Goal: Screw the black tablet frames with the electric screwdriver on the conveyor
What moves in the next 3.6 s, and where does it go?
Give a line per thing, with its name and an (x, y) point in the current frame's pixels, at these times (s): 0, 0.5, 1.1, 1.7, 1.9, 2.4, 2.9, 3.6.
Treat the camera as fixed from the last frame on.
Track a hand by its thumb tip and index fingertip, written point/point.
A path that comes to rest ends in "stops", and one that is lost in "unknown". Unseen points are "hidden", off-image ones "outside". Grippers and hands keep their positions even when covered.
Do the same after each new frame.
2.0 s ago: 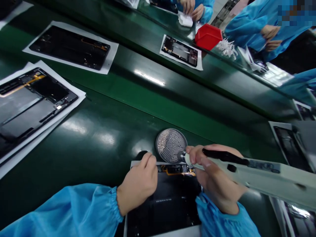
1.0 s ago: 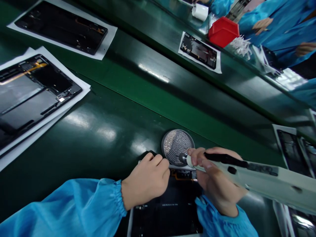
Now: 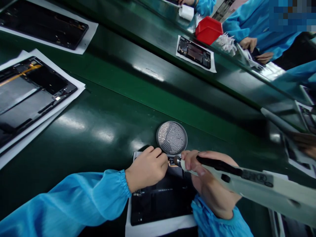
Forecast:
white electric screwdriver: (252, 185) (236, 178) (227, 177) (238, 163) (236, 157) (236, 156) (240, 180) (231, 178)
left hand: (168, 163)/(163, 164) (167, 176)/(163, 168) (166, 177)/(163, 166) (170, 178)/(169, 161) (171, 179)/(169, 162) (172, 181)/(169, 162) (171, 177)/(167, 164) (171, 175)/(165, 167)
right hand: (196, 167)/(204, 156) (191, 166)/(197, 156) (188, 164)/(192, 156) (204, 152)/(213, 143) (196, 147)/(205, 138) (194, 145)/(202, 137) (197, 164)/(206, 153) (185, 165)/(189, 155)

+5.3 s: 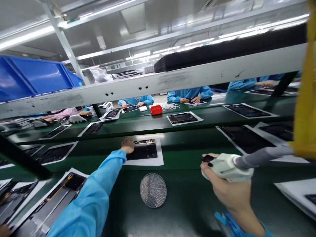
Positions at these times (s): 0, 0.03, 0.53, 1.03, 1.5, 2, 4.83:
white electric screwdriver: (228, 167) (227, 167) (184, 168) (190, 173) (171, 183) (168, 186) (210, 198)
left hand: (142, 145)/(140, 140) (142, 147)/(140, 142) (146, 174)/(150, 171) (138, 175)/(140, 169) (137, 166)/(140, 169) (134, 157)/(140, 165) outside
right hand: (202, 162)/(206, 158) (201, 162)/(204, 158) (173, 176)/(172, 163) (173, 178)/(175, 167) (158, 186)/(157, 177) (157, 192)/(155, 184) (190, 193)/(196, 181)

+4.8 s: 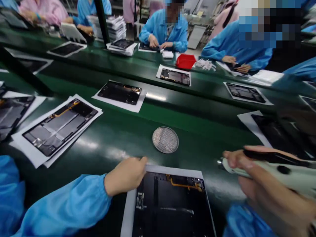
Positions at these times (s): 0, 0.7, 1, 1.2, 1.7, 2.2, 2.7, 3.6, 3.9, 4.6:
white electric screwdriver: (276, 172) (229, 170) (224, 173) (222, 173) (218, 175) (212, 172) (206, 171) (203, 136) (201, 136) (206, 163)
black tablet frame on white sheet: (172, 207) (163, 198) stops
left hand: (142, 170)/(146, 164) (158, 170)/(160, 173) (163, 171)/(164, 170) (166, 171)/(164, 171) (163, 179)/(165, 171) (162, 179)/(165, 167) (162, 180)/(165, 168) (165, 183)/(168, 174) (166, 186)/(169, 174) (164, 184)/(166, 173)
right hand: (239, 159)/(249, 150) (189, 161)/(193, 153) (184, 164)/(187, 158) (182, 165)/(185, 158) (179, 168)/(182, 160) (178, 167)/(181, 160) (174, 167)/(175, 161) (176, 135)/(179, 131) (175, 135)/(178, 131) (181, 158)/(183, 149)

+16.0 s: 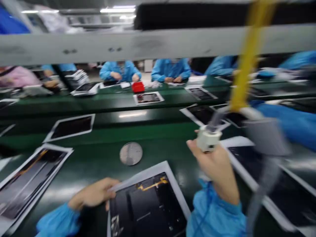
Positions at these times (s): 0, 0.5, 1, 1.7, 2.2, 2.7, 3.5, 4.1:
white electric screwdriver: (208, 139) (147, 140) (139, 145) (139, 147) (147, 155) (145, 158) (142, 163) (147, 163)
black tablet frame on white sheet: (147, 211) (135, 205) (135, 204) (137, 206) stops
left hand: (117, 202)/(122, 199) (124, 180)/(129, 173) (135, 182)/(135, 183) (134, 186)/(135, 184) (135, 180)/(136, 183) (140, 180)/(139, 183) (141, 189)/(141, 190) (142, 189)/(142, 188)
right hand: (188, 143)/(192, 140) (135, 145)/(137, 138) (133, 152)/(130, 146) (131, 153)/(131, 148) (137, 159)/(137, 153) unknown

